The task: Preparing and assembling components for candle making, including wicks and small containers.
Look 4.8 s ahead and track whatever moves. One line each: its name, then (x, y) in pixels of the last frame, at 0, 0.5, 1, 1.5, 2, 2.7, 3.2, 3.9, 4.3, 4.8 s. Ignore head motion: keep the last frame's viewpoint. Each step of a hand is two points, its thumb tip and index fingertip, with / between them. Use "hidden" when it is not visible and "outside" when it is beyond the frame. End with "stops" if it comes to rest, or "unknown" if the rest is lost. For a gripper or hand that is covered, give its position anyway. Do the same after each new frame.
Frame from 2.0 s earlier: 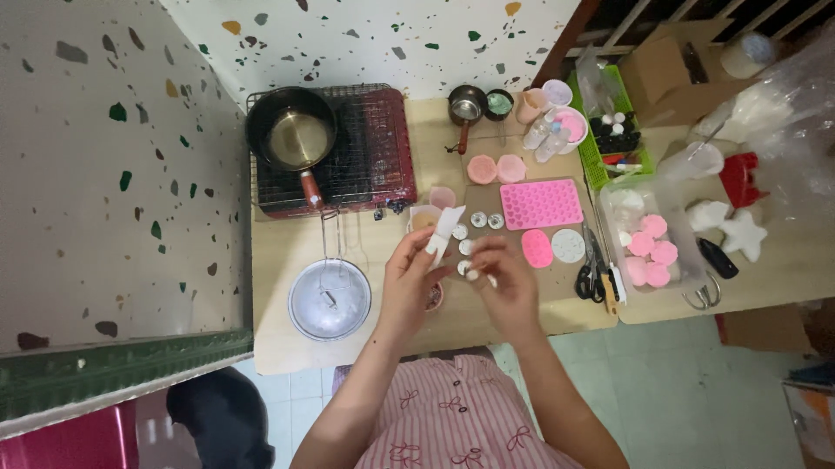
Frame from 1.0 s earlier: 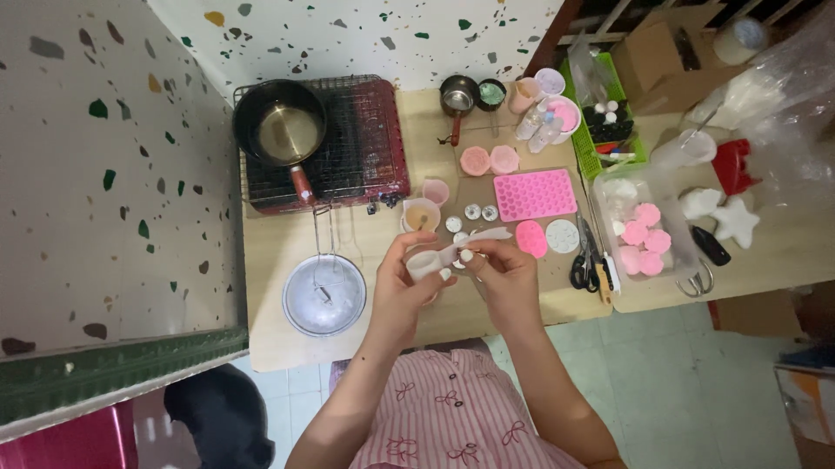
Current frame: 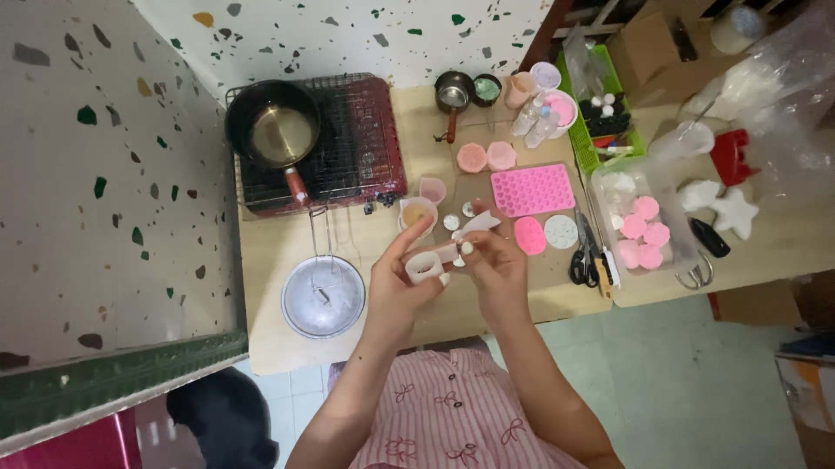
white roll of adhesive dots: (423, 267) (436, 271) (433, 249) (442, 247) (447, 255) (446, 263) (456, 274) (451, 274) (358, 306) (344, 330)
candle wick with metal tab: (461, 244) (459, 250) (483, 239) hidden hidden hidden hidden (481, 264) (511, 230) (449, 221)
left hand: (442, 283)/(430, 216) (453, 286)/(433, 218) (446, 277)/(445, 188) (463, 261)/(446, 191) (466, 280)/(460, 187) (462, 290)/(460, 202) (468, 303)/(483, 216) (466, 292)/(471, 223) (358, 275)/(374, 295) (333, 299)/(353, 319)
right hand: (465, 245)/(462, 241) (467, 252)/(470, 247) (488, 242)/(483, 238) (482, 241)/(482, 234) (473, 258)/(477, 254) (479, 280)/(473, 267) (480, 283)/(480, 284) (512, 255)/(498, 263) (517, 226)/(511, 225) (451, 222)/(450, 215)

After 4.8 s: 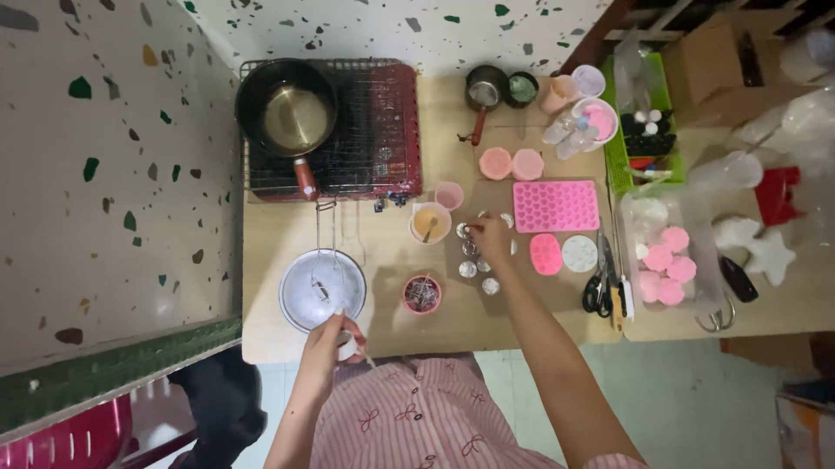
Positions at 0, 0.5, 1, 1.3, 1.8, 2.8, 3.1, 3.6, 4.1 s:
white roll of adhesive dots: (346, 345) (341, 341) (388, 335) (371, 343) (368, 347) (350, 320) (345, 313) (360, 306) (387, 277)
left hand: (337, 311)/(356, 333) (330, 310)/(348, 330) (391, 314)/(397, 314) (379, 321)/(383, 327) (375, 324)/(379, 331) (336, 323)/(352, 303) (337, 310)/(346, 300) (350, 305)/(359, 292) (383, 274)/(384, 265)
right hand: (468, 228)/(468, 221) (467, 226)/(466, 221) (467, 230)/(467, 223) (466, 230)/(467, 223) (464, 230)/(466, 225) (465, 230)/(467, 223) (431, 305)/(431, 295) (434, 299)/(432, 292) (439, 292)/(436, 283)

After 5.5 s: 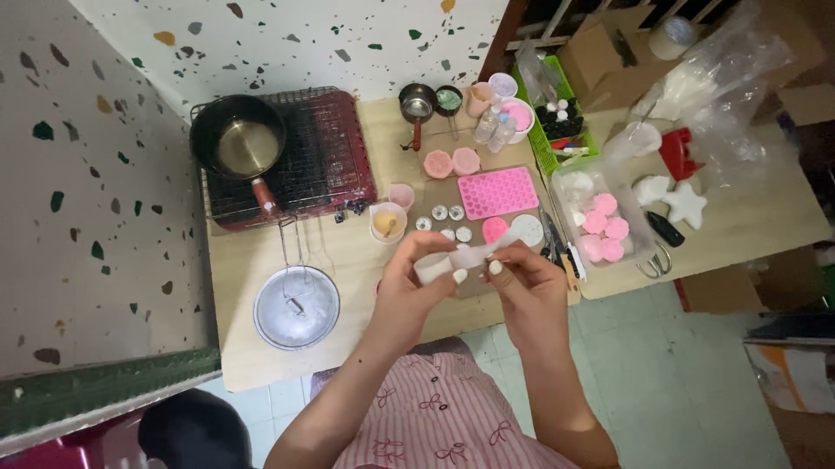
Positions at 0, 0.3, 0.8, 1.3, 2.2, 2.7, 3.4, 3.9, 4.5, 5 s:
white roll of adhesive dots: (433, 268) (432, 271) (436, 268) (435, 270) (435, 272) (433, 280) (421, 287) (415, 285) (332, 278) (378, 284)
candle wick with metal tab: (489, 261) (500, 248) (479, 251) (463, 252) (457, 250) (447, 253) (459, 254) (459, 258) (490, 239) (487, 225)
left hand: (456, 278)/(454, 243) (445, 287)/(430, 226) (453, 284)/(428, 225) (451, 284)/(426, 228) (449, 285)/(427, 233) (452, 293)/(433, 232) (434, 309)/(425, 225) (428, 305)/(419, 224) (330, 257)/(349, 281) (388, 268)/(388, 263)
right hand: (492, 269)/(492, 260) (503, 255)/(503, 248) (486, 261)/(486, 250) (470, 262)/(475, 252) (464, 256)/(469, 247) (458, 260)/(466, 255) (462, 263)/(461, 254) (471, 260)/(452, 253) (494, 232)/(491, 234) (474, 230)/(476, 226)

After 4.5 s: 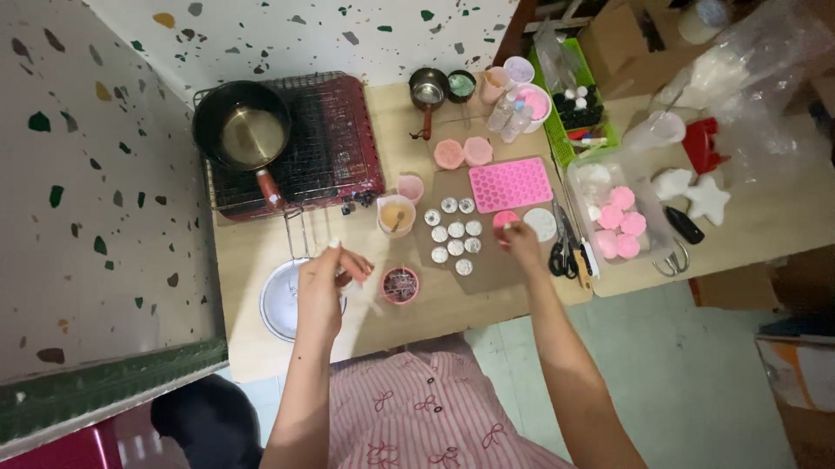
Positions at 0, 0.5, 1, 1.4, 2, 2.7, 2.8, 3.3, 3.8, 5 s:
white roll of adhesive dots: (339, 271) (386, 277) (462, 237) (468, 250) (469, 257) (358, 240) (342, 238) (336, 243) (344, 243) (492, 229)
small metal tealight cup: (474, 228) (477, 212) (514, 177) (522, 197) (499, 209) (483, 222) (480, 221) (473, 224) stops
candle wick with metal tab: (502, 232) (499, 223) (491, 204) (497, 211) (491, 216) (483, 224) (481, 223) (473, 224) stops
left hand: (338, 250)/(357, 274) (397, 261)/(396, 255) (472, 212)/(480, 209) (482, 220)/(495, 217) (479, 228)/(487, 217) (351, 248)/(357, 219) (336, 243)/(341, 218) (334, 246)/(335, 228) (346, 246)/(344, 231) (504, 240)/(502, 204)
right hand: (505, 224)/(502, 225) (485, 220)/(487, 216) (497, 224)/(498, 215) (505, 220)/(509, 211) (496, 223)/(498, 213) (482, 222)/(479, 217) (480, 224)/(480, 216) (405, 292)/(411, 282) (406, 288)/(409, 282) (523, 255)/(526, 249)

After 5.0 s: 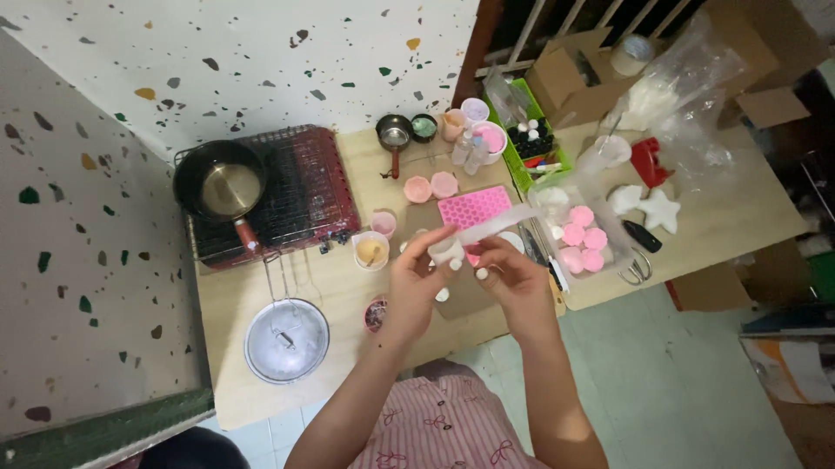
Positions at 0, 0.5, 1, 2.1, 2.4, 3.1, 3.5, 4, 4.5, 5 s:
white roll of adhesive dots: (445, 251) (459, 253) (470, 257) (461, 262) (450, 256) (350, 263) (354, 267) (376, 298) (436, 277) (450, 285)
small metal tealight cup: (424, 253) (424, 253) (424, 253) (424, 253) (424, 253) (424, 253) (424, 253) (421, 246) (456, 241) (473, 249)
candle wick with metal tab: (478, 266) (499, 251) (504, 245) (499, 239) (496, 238) (448, 239) (450, 239) (452, 240) (456, 242) (473, 249)
left hand: (457, 261)/(452, 228) (468, 260)/(472, 231) (492, 269)/(476, 230) (479, 284)/(464, 214) (461, 275)/(454, 208) (331, 243)/(352, 252) (366, 262)/(363, 244) (377, 272)/(380, 264) (440, 253)/(450, 242) (457, 259)/(465, 247)
right hand: (476, 273)/(478, 267) (503, 257)/(503, 249) (510, 248)/(513, 238) (501, 242)/(496, 238) (503, 242)/(480, 228) (449, 237)/(450, 229) (422, 265)/(421, 261) (427, 250)/(425, 247) (472, 250)/(470, 242) (481, 255)/(480, 245)

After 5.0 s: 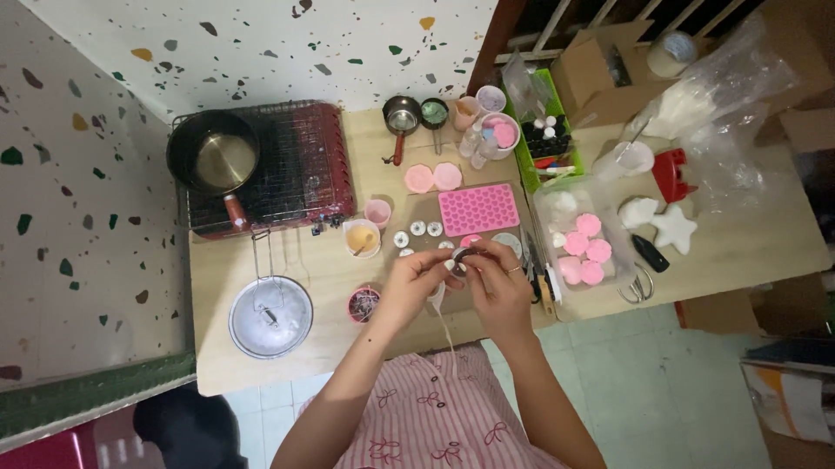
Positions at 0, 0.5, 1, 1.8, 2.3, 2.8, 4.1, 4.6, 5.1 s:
white roll of adhesive dots: (437, 292) (430, 294) (304, 295) (279, 290) (300, 285) (376, 245) (460, 272) (458, 277) (454, 280)
small metal tealight cup: (462, 261) (450, 258) (429, 252) (423, 248) (423, 248) (423, 248) hidden hidden hidden
candle wick with metal tab: (462, 261) (450, 260) (429, 252) (422, 248) (422, 248) hidden hidden hidden hidden
candle wick with metal tab: hidden hidden hidden hidden (371, 307) (388, 299) (513, 266) (500, 264) (491, 269)
left hand: (447, 267)/(458, 254) (440, 267)/(447, 254) (289, 282)/(304, 265) (257, 282)/(281, 271) (277, 278)/(300, 270) (354, 235)/(372, 228) (478, 290)/(461, 225) (478, 295)/(455, 230) (473, 293)/(448, 235)
right hand: (470, 268)/(469, 258) (454, 263)/(455, 256) (428, 249)/(425, 243) (374, 306)/(372, 303) (373, 309)/(371, 302) (392, 308)/(390, 296) (518, 270)/(519, 261) (505, 267)/(510, 259) (492, 268)/(503, 265)

